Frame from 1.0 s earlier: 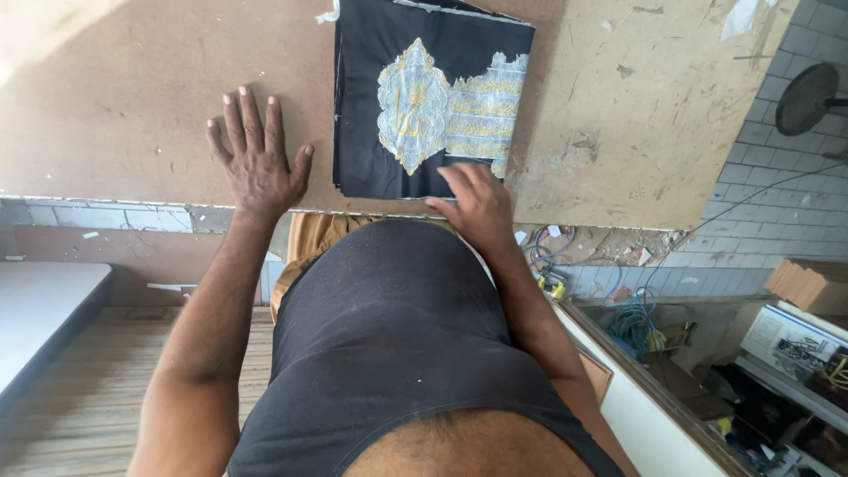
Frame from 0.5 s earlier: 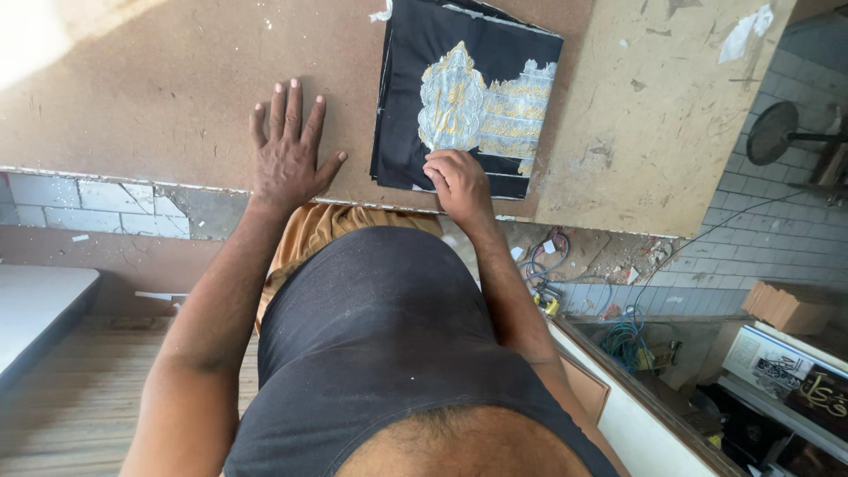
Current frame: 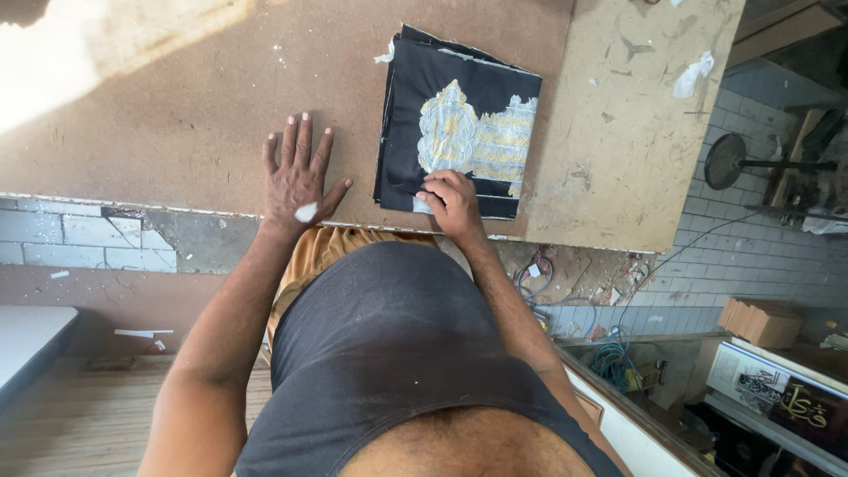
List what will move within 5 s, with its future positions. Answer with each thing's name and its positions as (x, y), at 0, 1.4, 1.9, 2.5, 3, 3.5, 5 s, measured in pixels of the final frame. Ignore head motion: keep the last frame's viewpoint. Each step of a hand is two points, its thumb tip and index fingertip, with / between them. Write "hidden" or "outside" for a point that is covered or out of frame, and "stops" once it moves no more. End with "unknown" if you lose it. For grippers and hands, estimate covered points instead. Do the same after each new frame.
black cloth with gold embroidered calligraphy: (458, 130) (548, 140) (544, 145) (537, 143) (527, 144) (527, 143) (522, 151)
left hand: (349, 182)/(327, 129) (472, 146)/(474, 130) (429, 161)/(436, 137) (423, 191)/(414, 141) (419, 197)/(412, 141) (420, 195)/(420, 184) (428, 186)/(426, 137)
right hand: (419, 193)/(426, 188) (620, 159)/(620, 162) (617, 207)/(613, 202) (442, 215)/(462, 187) (455, 175)/(456, 176) (465, 167)/(462, 173) (443, 172)/(450, 176)

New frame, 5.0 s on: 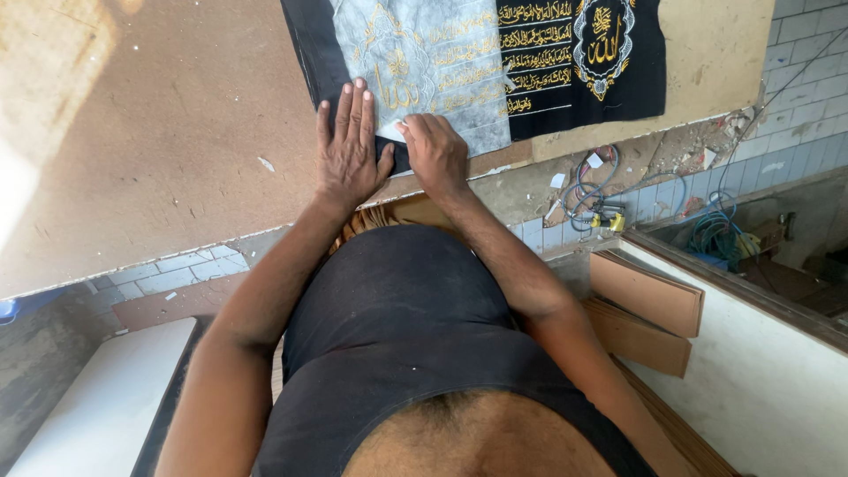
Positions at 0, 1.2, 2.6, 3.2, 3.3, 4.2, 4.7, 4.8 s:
black cloth with gold embroidered calligraphy: (484, 64) (462, 64) (451, 60) (450, 50) (449, 47) (445, 49) (425, 42) (424, 42)
torn piece of white backing paper: hidden hidden (460, 130) (522, 101) (515, 95) (454, 89) (365, 120) (355, 101)
left hand: (391, 146)/(367, 91) (423, 120)/(379, 64) (426, 138)/(402, 75) (423, 140)/(401, 78) (424, 139)/(401, 76) (404, 140)/(328, 105) stops
right hand: (398, 126)/(409, 127) (595, 127)/(604, 123) (465, 147)/(476, 120) (516, 100)/(531, 93) (498, 107)/(516, 99) (457, 89)/(445, 62) (366, 104)/(367, 98) (355, 77)/(356, 69)

